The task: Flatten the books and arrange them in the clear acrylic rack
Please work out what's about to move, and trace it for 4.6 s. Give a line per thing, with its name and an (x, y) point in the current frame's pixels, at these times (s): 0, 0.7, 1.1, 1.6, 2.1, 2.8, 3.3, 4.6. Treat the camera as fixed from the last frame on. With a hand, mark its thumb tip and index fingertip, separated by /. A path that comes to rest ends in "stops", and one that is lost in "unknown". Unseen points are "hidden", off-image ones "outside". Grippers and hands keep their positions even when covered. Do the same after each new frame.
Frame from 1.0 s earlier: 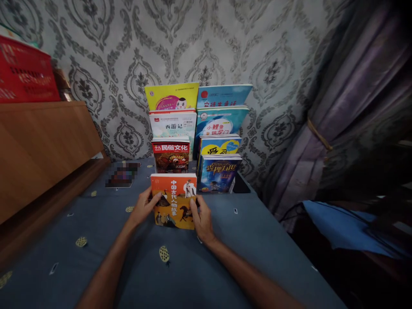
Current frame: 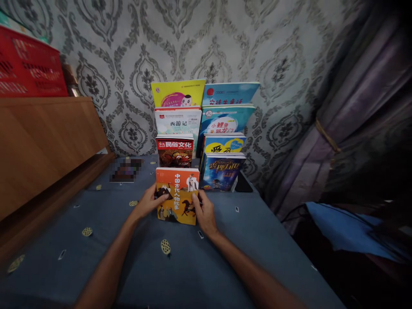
orange Chinese historical figures storybook: (177, 197) (177, 197) (169, 203) (160, 208) (170, 199) (178, 181) (178, 173) (176, 170)
left hand: (169, 194)/(169, 184) (168, 195)/(167, 185) (159, 207)/(156, 196) (157, 205)/(155, 198) (161, 200)/(164, 190) (167, 182)/(167, 174) (165, 169)/(164, 167) (160, 165)/(160, 167)
right hand: (193, 194)/(190, 197) (192, 195)/(190, 198) (187, 204)/(182, 200) (183, 209)/(177, 199) (191, 204)/(186, 192) (194, 184)/(191, 175) (192, 176)/(188, 170) (192, 181)/(189, 174)

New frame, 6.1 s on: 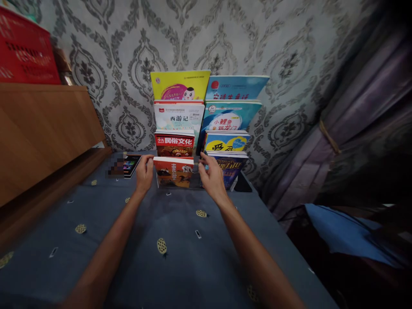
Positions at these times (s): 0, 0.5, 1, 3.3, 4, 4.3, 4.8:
black animal book with lion cover: (124, 167) (123, 168) (123, 168) (127, 197) (127, 197) (122, 205) (133, 232)
left hand: (150, 159)/(154, 159) (138, 173)/(130, 169) (129, 174)/(128, 174) (139, 161)/(137, 158) unknown
right hand: (200, 164)/(197, 153) (204, 159)/(193, 153) (205, 160)/(193, 155) (157, 230)/(150, 225) (158, 228)/(150, 226) (157, 227)/(149, 226) (158, 221)/(147, 218)

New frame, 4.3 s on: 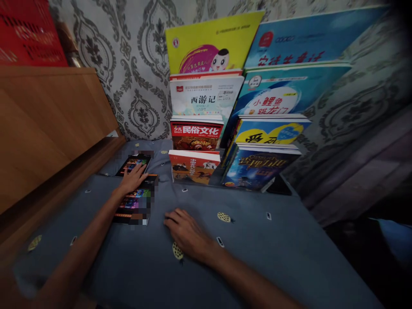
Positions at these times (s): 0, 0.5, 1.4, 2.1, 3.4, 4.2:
black animal book with lion cover: (135, 200) (146, 234) (183, 243) (186, 243) (211, 239) (215, 240)
left hand: (146, 174)/(146, 165) (155, 192)/(153, 182) (180, 210)/(183, 198) (170, 205)/(177, 199) (198, 208)/(200, 205) (221, 213)/(233, 209)
right hand: (172, 229)/(163, 226) (173, 224)/(160, 219) (192, 224)/(181, 220) (173, 225)/(170, 208) (223, 219)/(216, 204) (238, 206)/(227, 194)

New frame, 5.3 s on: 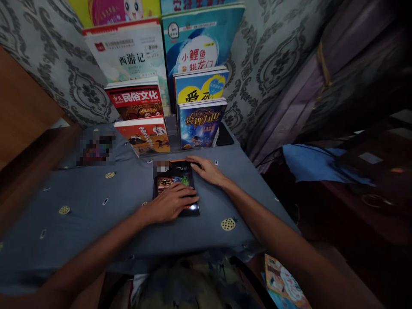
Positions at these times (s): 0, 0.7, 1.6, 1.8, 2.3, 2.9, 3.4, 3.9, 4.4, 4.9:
black animal book with lion cover: (175, 187) (174, 187) (176, 190) (177, 189) (177, 189) (178, 190) (178, 190) (179, 190) (174, 216) (171, 213)
left hand: (187, 204)/(200, 201) (173, 188)/(184, 185) (150, 211)/(162, 201) (151, 226)/(165, 215) (169, 232)/(183, 219) (199, 233)/(206, 213) (198, 233)/(205, 211) (200, 228)/(206, 209) (174, 252)/(190, 227) (145, 226)/(157, 212)
right hand: (191, 164)/(183, 157) (191, 165)/(183, 158) (190, 166)/(182, 159) (190, 166)/(182, 159) (187, 170)/(181, 160) (187, 172)/(181, 163) (183, 179)/(177, 168) (184, 174)/(181, 164) (182, 201)/(179, 183) (191, 211)/(184, 202)

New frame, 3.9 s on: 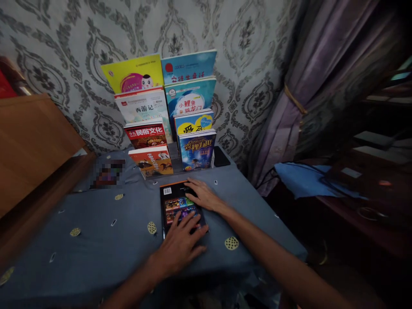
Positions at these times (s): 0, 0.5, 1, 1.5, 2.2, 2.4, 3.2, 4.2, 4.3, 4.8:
black animal book with lion cover: (182, 209) (178, 237) (174, 227) (175, 208) (176, 203) stops
left hand: (204, 248)/(208, 227) (179, 279)/(194, 248) (153, 233)/(162, 222) (158, 177)/(162, 176) (157, 193)/(162, 189) (157, 194)/(162, 189) (158, 194)/(161, 190) (178, 188)/(186, 183) (179, 190)/(187, 185) (181, 199)/(193, 197)
right hand: (186, 194)/(183, 184) (186, 220)/(182, 203) (193, 227)/(187, 220) (186, 208)/(196, 216) (190, 195)/(191, 200) (170, 196)/(162, 190) (179, 186)/(173, 180) (188, 181)/(179, 176) stops

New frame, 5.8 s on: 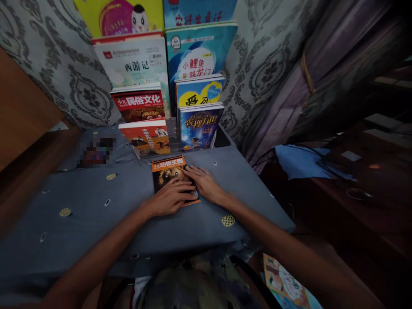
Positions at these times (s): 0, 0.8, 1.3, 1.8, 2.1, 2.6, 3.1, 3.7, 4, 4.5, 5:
black animal book with lion cover: (174, 181) (174, 182) (173, 183) (172, 183) (168, 182) (163, 176) (164, 176) (164, 177) (164, 177) (164, 181) (168, 182)
left hand: (185, 199)/(198, 200) (171, 210)/(184, 202) (151, 222)/(163, 213) (158, 216)/(161, 214) (146, 196)/(147, 196) (178, 186)/(177, 180) (184, 182)/(181, 179) (181, 181)/(181, 180) (183, 182)/(181, 179) (163, 178)/(164, 173) (162, 194)/(158, 188)
right hand: (195, 181)/(181, 172) (199, 215)/(188, 199) (158, 235)/(152, 210) (194, 219)/(189, 198) (171, 236)/(167, 222) (184, 178)/(184, 185) (197, 162)/(194, 166) (200, 161)/(195, 163) (196, 166)/(191, 167) (195, 171)/(191, 173) (184, 168)/(179, 164)

